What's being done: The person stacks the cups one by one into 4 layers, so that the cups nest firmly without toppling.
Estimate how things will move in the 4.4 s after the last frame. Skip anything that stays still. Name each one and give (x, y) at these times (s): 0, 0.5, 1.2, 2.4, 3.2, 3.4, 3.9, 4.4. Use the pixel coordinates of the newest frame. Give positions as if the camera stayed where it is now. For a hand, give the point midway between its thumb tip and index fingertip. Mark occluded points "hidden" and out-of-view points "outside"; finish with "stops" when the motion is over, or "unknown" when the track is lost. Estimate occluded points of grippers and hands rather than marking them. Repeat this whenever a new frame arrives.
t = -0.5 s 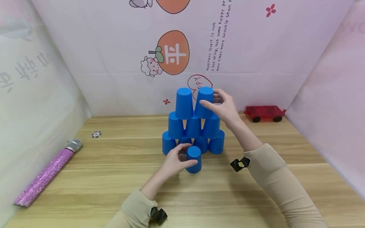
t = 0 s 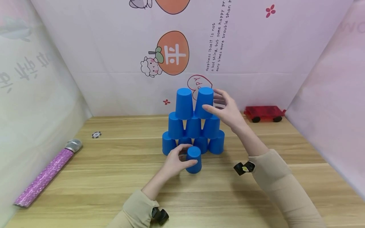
blue plastic cup: (194, 160) (194, 160) (181, 154) (176, 89) (192, 70) (195, 73) (195, 76) (195, 77)
left hand: (197, 153) (198, 153) (185, 146) (179, 76) (196, 57) (198, 58) (199, 62) (198, 65)
right hand: (213, 97) (231, 110) (236, 126) (222, 137) stops

